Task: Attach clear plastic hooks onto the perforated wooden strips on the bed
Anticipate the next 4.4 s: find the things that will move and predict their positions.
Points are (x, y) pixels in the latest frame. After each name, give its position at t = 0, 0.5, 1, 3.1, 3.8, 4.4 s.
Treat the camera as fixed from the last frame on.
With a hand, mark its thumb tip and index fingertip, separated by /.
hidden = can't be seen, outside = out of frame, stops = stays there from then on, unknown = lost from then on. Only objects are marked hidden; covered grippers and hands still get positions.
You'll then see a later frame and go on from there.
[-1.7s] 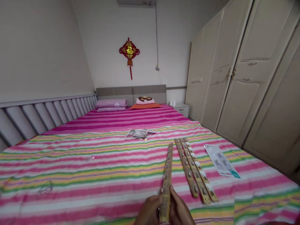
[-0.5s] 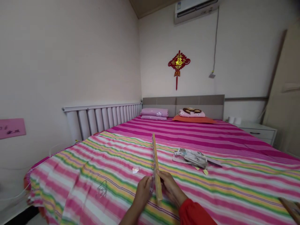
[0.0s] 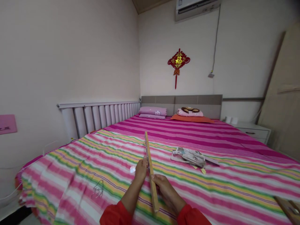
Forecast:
perforated wooden strip: (150, 167) (155, 171) (155, 172) (196, 201) outside outside
perforated wooden strip: outside outside outside outside outside (174, 173)
left hand: (144, 156)/(147, 163) (142, 152)/(143, 160) (143, 147)/(145, 153) (202, 214)/(192, 198) outside (176, 186)/(178, 198)
right hand: (150, 174)/(155, 182) (156, 178)/(161, 187) (158, 192)/(162, 199) unknown

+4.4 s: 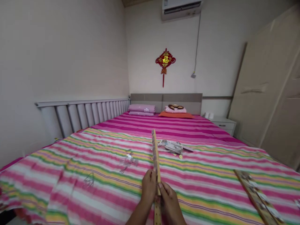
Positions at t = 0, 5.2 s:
perforated wooden strip: (156, 159) (163, 182)
perforated wooden strip: (252, 197) (236, 205)
left hand: (155, 168)/(157, 177) (165, 200)/(163, 197)
right hand: (158, 183)/(154, 179) outside/(223, 224)

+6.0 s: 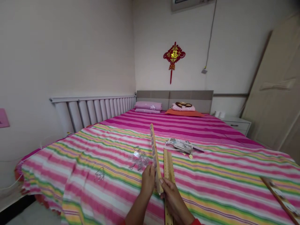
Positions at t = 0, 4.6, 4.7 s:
perforated wooden strip: (156, 157) (178, 184) (178, 184)
perforated wooden strip: (284, 202) (210, 186) (195, 177)
left hand: (154, 163)/(156, 171) (181, 188)/(183, 190) (180, 186)/(183, 190)
right hand: (158, 178)/(156, 182) (203, 218)/(195, 210) (196, 213)/(190, 206)

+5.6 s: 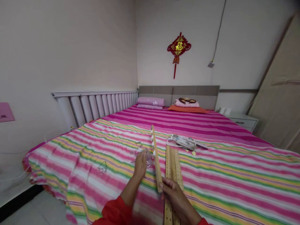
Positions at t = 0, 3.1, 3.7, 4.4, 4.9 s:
perforated wooden strip: (156, 157) hidden (190, 196) stops
left hand: (146, 152)/(148, 153) (179, 203)/(172, 183) (178, 203)/(174, 185) (170, 198)/(168, 189) (146, 174)/(143, 173)

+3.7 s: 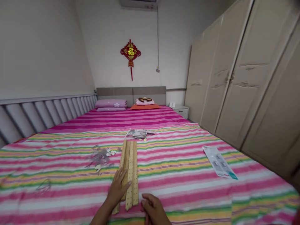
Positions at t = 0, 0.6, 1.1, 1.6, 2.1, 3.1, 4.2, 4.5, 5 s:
perforated wooden strip: (135, 171) (135, 171) (135, 171) (135, 171) (138, 172) (138, 168) (138, 168) (139, 173) (146, 172)
plastic hook with white backing: (98, 167) (98, 167) (97, 168) (98, 172) (120, 177) (142, 188) (144, 196) (135, 190) (138, 189)
left hand: (128, 181)/(127, 170) (118, 179)/(119, 174) (100, 171)/(97, 172) (100, 174)/(98, 175) (117, 179)/(115, 175) (139, 192)/(136, 189) (145, 203)/(143, 202) (136, 198)/(134, 196) (141, 196)/(137, 195)
right hand: (143, 198)/(140, 196) (138, 193)/(138, 187) (139, 194)/(138, 191) (136, 195)/(139, 189) (144, 198)/(145, 192) (142, 194)/(146, 191) (149, 191)/(150, 198) (145, 190)/(150, 202) (148, 197)/(147, 208)

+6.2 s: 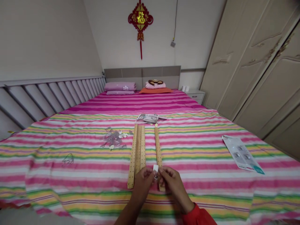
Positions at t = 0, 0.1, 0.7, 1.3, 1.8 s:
plastic hook with white backing: (156, 169) (153, 164) (152, 167) (151, 167) (152, 163)
left hand: (158, 170)/(155, 174) (155, 166)/(152, 168) (131, 162)/(145, 175) (150, 172)/(150, 170) (152, 168)/(153, 169)
right hand: (160, 168)/(159, 173) (159, 167)/(158, 170) (230, 188)/(191, 189) (183, 162)/(180, 184) (173, 168)/(171, 184)

